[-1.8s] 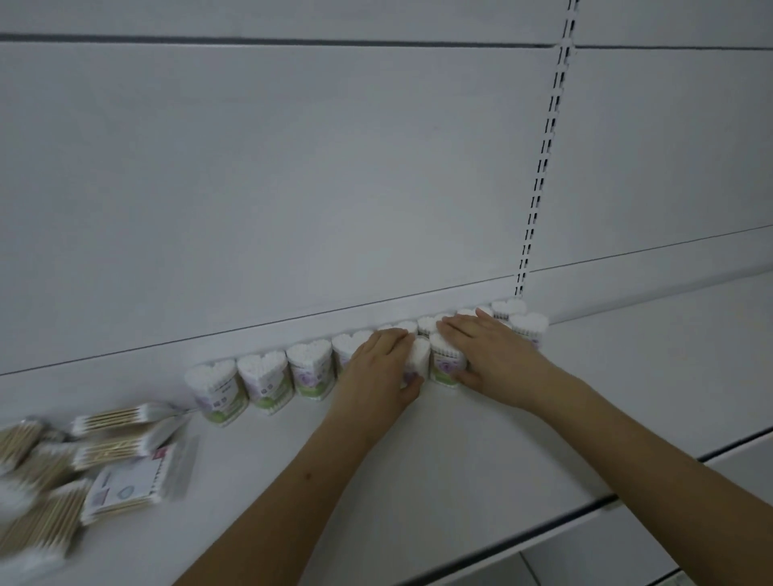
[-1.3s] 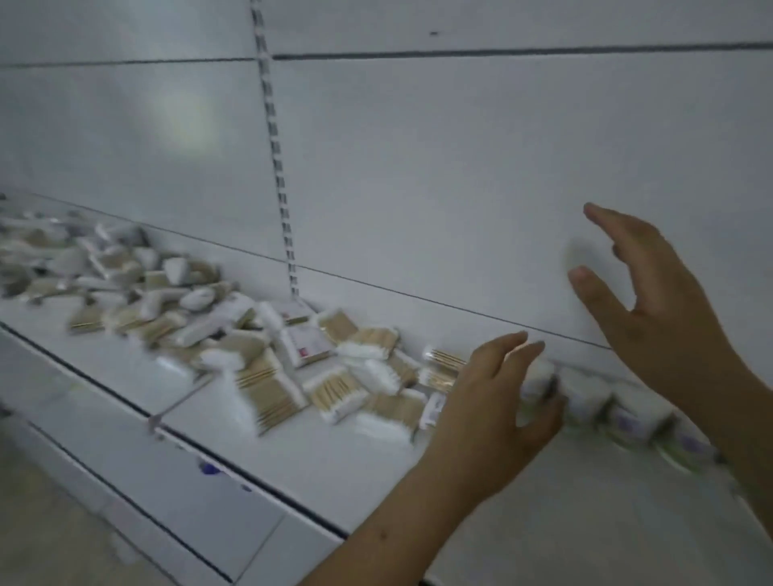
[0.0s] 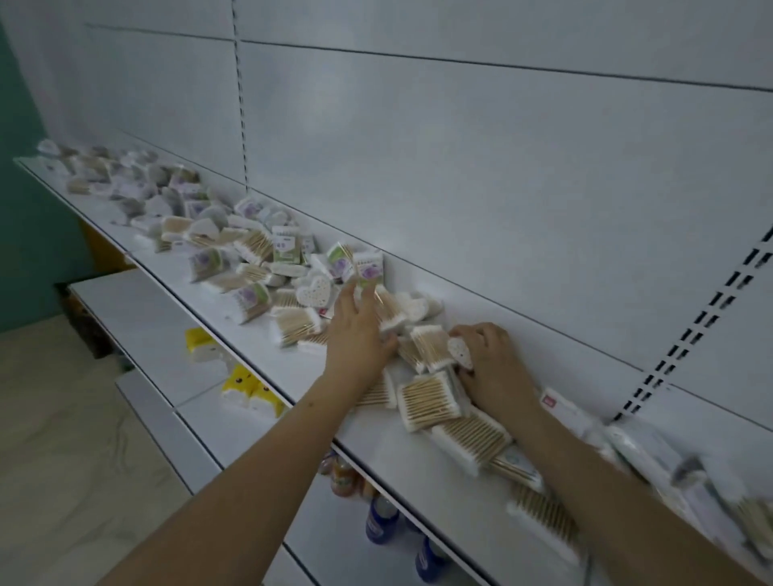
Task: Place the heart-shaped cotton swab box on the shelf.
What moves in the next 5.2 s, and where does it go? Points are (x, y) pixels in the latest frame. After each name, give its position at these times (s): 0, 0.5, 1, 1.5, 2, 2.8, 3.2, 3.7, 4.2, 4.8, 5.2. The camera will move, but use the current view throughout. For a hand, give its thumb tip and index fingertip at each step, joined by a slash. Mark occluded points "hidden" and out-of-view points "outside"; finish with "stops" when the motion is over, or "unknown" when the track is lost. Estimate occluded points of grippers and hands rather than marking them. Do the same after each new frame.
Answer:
heart-shaped cotton swab box: (366, 298) (378, 282) (694, 452) outside hidden outside outside hidden hidden hidden hidden
heart-shaped cotton swab box: (460, 353) (480, 322) outside hidden hidden outside hidden hidden hidden hidden hidden
heart-shaped cotton swab box: (417, 308) (417, 308) (417, 308) (417, 308) (417, 308) (417, 308) (417, 308) (417, 308) (417, 308) (388, 305) (369, 239)
left hand: (401, 330)/(373, 282) (381, 278)/(378, 293) (674, 399)/(678, 425) unknown
right hand: (462, 370)/(456, 337) (465, 338)/(473, 307) outside outside outside outside unknown

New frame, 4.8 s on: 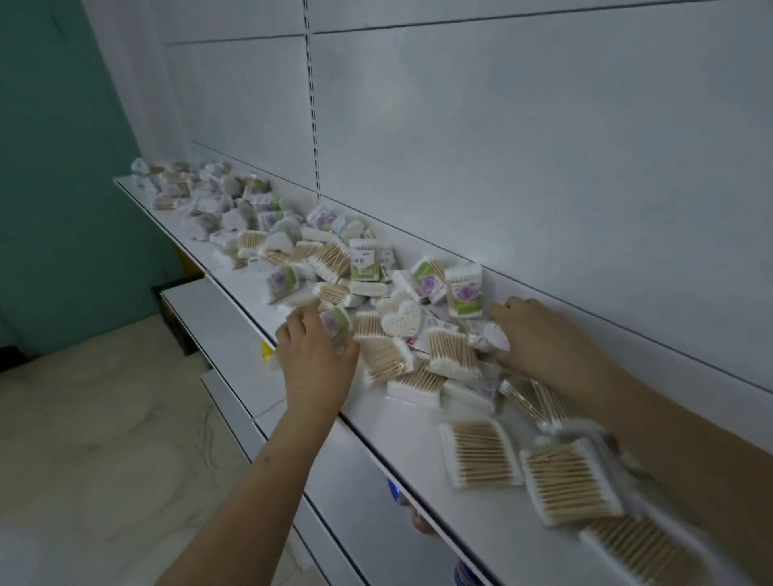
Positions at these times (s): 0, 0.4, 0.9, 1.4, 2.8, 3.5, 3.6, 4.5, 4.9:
heart-shaped cotton swab box: (333, 324) (330, 320) (357, 311) (591, 477) hidden hidden hidden hidden hidden
heart-shaped cotton swab box: (493, 337) (479, 263) (521, 258) outside hidden hidden hidden hidden hidden
left hand: (351, 340)/(320, 308) (339, 332)/(320, 304) (370, 328)/(346, 297) (619, 537)/(603, 467) unknown
right hand: (487, 352)/(490, 318) (462, 274)/(463, 244) (506, 262)/(515, 231) outside unknown

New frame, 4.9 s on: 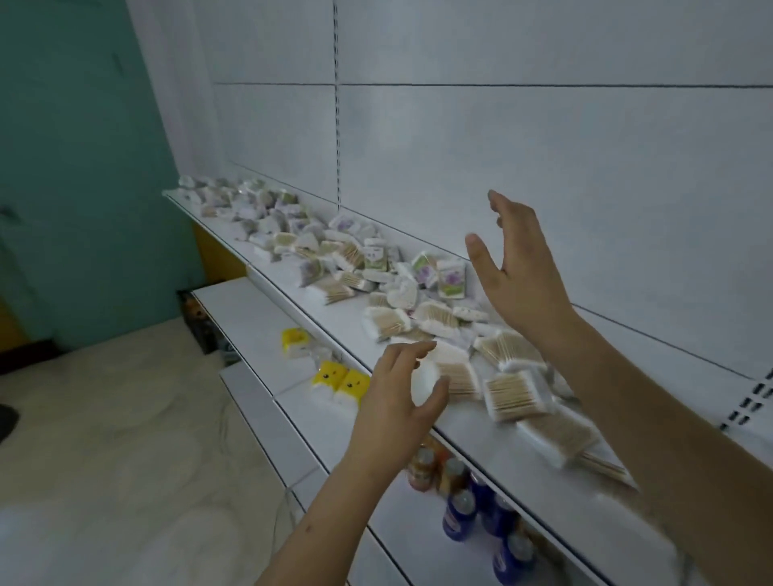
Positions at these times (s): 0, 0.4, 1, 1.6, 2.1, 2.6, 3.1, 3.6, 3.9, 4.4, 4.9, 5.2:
heart-shaped cotton swab box: (402, 294) (402, 294) (403, 292) (457, 269) outside hidden hidden hidden hidden hidden hidden hidden
heart-shaped cotton swab box: (452, 279) (452, 279) (442, 281) (547, 263) outside hidden hidden hidden hidden hidden hidden hidden
left hand: (446, 378)/(438, 344) (395, 310)/(390, 288) (412, 299)/(407, 270) (462, 264)/(475, 264) outside unknown
right hand: (472, 232)/(494, 194) (428, 215)/(441, 189) (429, 289)/(441, 270) (558, 243)/(551, 240) outside unknown

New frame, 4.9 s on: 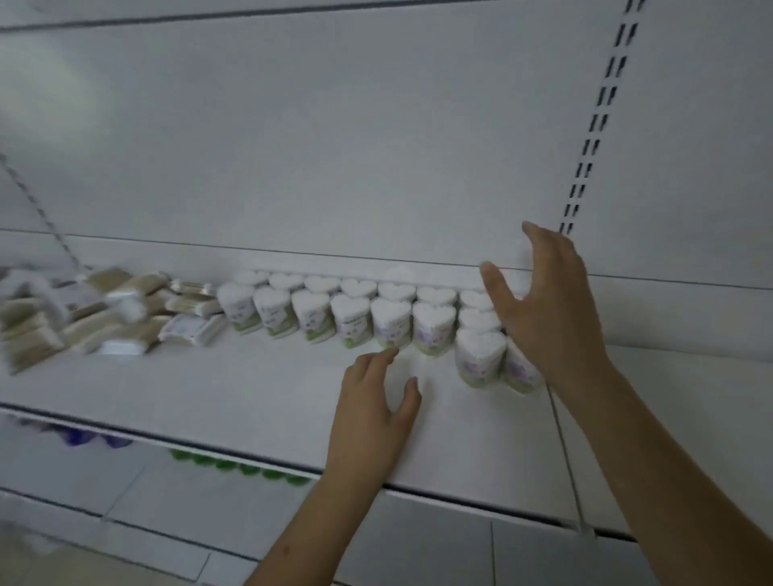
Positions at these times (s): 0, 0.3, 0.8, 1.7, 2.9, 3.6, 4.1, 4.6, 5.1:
heart-shaped cotton swab box: outside outside outside outside outside outside (7, 347) (265, 386) (368, 360)
heart-shaped cotton swab box: outside outside outside outside outside outside (31, 370) (333, 432) (409, 375)
left hand: (413, 375)/(396, 346) (213, 380)/(201, 344) outside outside outside outside outside (265, 374)/(259, 368) (363, 382)/(374, 347)
right hand: (488, 265)/(526, 227) (200, 218)/(231, 184) outside outside outside outside outside/(10, 338) (302, 420)/(332, 406) (386, 378)/(398, 336)

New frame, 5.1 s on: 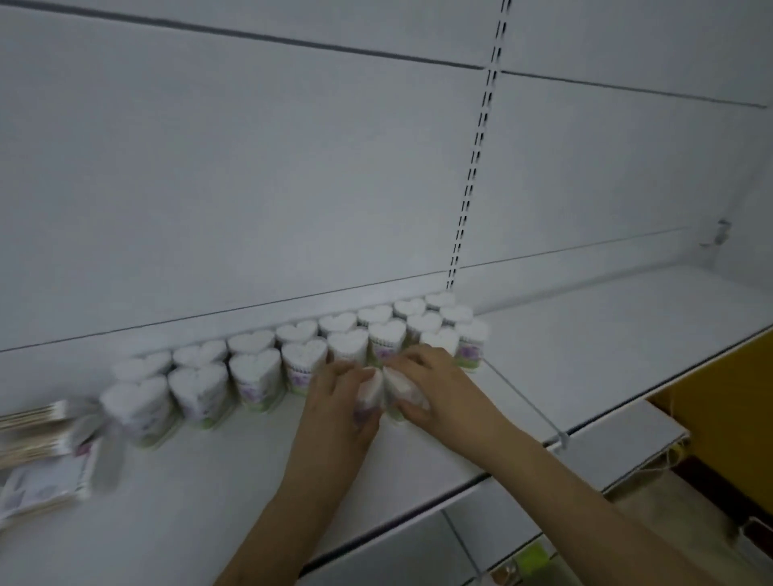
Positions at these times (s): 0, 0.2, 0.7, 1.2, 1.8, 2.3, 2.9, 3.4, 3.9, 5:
heart-shaped cotton swab box: (367, 393) (372, 392) (364, 374) stops
heart-shaped cotton swab box: (405, 389) (398, 378) (390, 365) hidden hidden hidden hidden hidden hidden hidden
left hand: (373, 416)/(373, 377) (373, 425)/(373, 373) (370, 403)/(362, 352) (367, 401)/(343, 359) outside unknown
right hand: (395, 400)/(386, 357) (398, 393)/(391, 356) (402, 372)/(391, 340) (360, 308)/(350, 269) unknown

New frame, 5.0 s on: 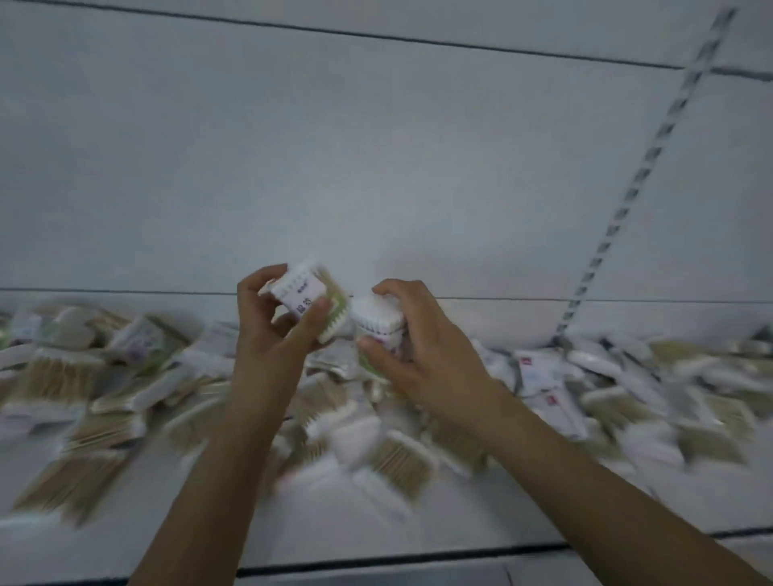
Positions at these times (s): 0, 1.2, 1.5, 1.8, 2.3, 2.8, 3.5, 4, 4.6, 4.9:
heart-shaped cotton swab box: (310, 300) outside outside outside outside outside hidden hidden hidden hidden
heart-shaped cotton swab box: (379, 332) outside outside outside outside outside hidden hidden hidden hidden
left hand: (323, 304)/(290, 276) outside outside outside outside outside outside outside (465, 510)/(412, 472) (227, 453)/(177, 428)
right hand: (361, 337)/(375, 289) outside outside outside outside outside outside outside (435, 245)/(398, 198) (186, 232)/(182, 195)

